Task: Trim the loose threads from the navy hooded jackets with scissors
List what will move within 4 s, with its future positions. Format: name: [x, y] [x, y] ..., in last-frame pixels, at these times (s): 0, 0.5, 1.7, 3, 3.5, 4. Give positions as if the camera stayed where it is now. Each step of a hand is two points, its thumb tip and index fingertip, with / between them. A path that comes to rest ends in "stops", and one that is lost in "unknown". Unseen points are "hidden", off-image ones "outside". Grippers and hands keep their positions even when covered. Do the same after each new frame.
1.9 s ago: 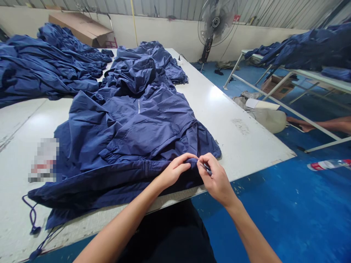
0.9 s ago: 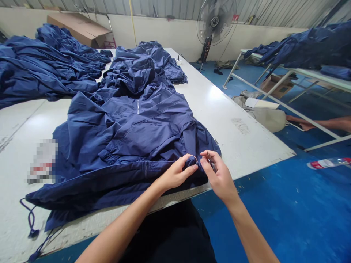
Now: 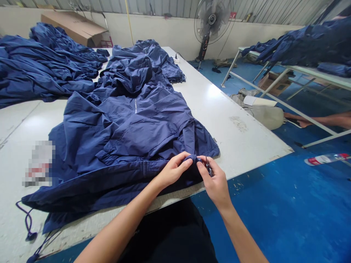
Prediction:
blue thread snips: [209, 167] [208, 162] [204, 172] stops
left hand: [193, 159]/[196, 163] [191, 160]/[196, 165] [190, 160]/[195, 166] [190, 161]/[194, 170] stops
right hand: [199, 162]/[196, 160] [198, 159]/[194, 158] [196, 169]/[196, 167] [196, 170]/[196, 169] stops

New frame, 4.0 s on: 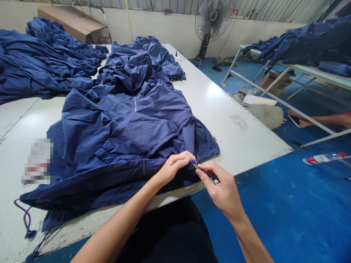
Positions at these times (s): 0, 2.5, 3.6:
navy hooded jacket: [132, 145] [144, 141] [145, 145]
blue thread snips: [205, 172] hidden [207, 120]
left hand: [190, 159]/[194, 168] [103, 185]/[106, 170] [103, 185]/[106, 169]

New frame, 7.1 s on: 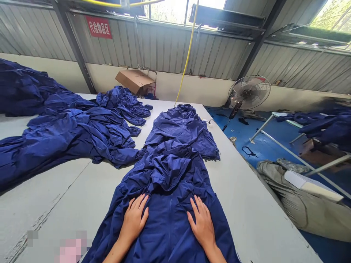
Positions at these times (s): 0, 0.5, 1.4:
navy hooded jacket: [167, 208] [167, 216] [168, 193]
left hand: [145, 207]/[148, 196] [147, 198]/[147, 190] [143, 152]/[139, 143]
right hand: [188, 212]/[190, 198] [189, 198]/[189, 197] [190, 158]/[196, 147]

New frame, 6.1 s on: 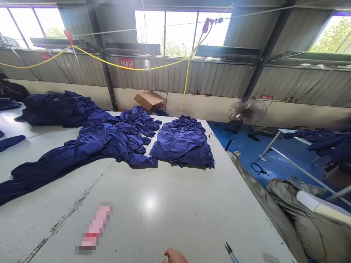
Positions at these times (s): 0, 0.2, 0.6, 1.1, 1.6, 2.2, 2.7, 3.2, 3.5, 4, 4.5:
navy hooded jacket: [88, 152] [88, 152] [88, 152] [88, 152] [88, 152] [88, 152] [98, 152] [100, 167] [95, 177] [96, 182] [89, 180]
bundle of navy jackets: [110, 142] [110, 142] [110, 142] [110, 142] [110, 142] [110, 142] [114, 145] [109, 158] [104, 166] [103, 168] [95, 168]

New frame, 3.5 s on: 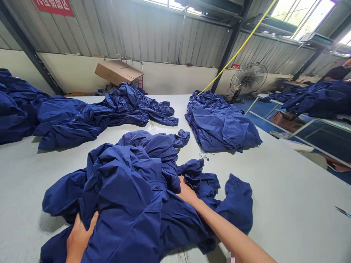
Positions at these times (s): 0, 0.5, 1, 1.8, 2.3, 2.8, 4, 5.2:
navy hooded jacket: [129, 208] [131, 213] [125, 220] [117, 206] stops
bundle of navy jackets: [143, 190] [144, 194] [146, 206] [151, 190] stops
left hand: [95, 209]/[85, 208] [96, 230]/[90, 222] [67, 249]/[63, 232] [255, 221]/[245, 206] [288, 241]/[277, 224] [282, 221]/[275, 209] [281, 222]/[272, 226] outside
right hand: [169, 193]/[171, 180] [180, 197]/[179, 188] [238, 231]/[230, 204] [282, 210]/[271, 197] [281, 226]/[270, 209] [282, 224]/[269, 208] [280, 224]/[270, 215] outside/[311, 251]

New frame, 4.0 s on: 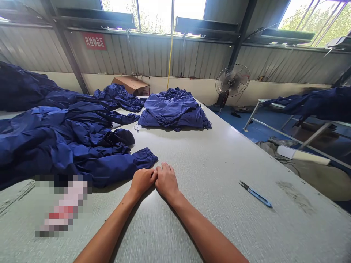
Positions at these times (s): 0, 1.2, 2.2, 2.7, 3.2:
navy hooded jacket: [49, 153] [49, 153] [49, 153] outside outside
left hand: [156, 170]/[153, 178] [139, 227]/[146, 211] [138, 227]/[146, 212] [131, 223]/[139, 211] [42, 215]/[40, 195]
right hand: [157, 174]/[156, 169] [164, 208]/[166, 196] [165, 206]/[166, 196] [129, 171]/[133, 163] [157, 152]/[160, 146]

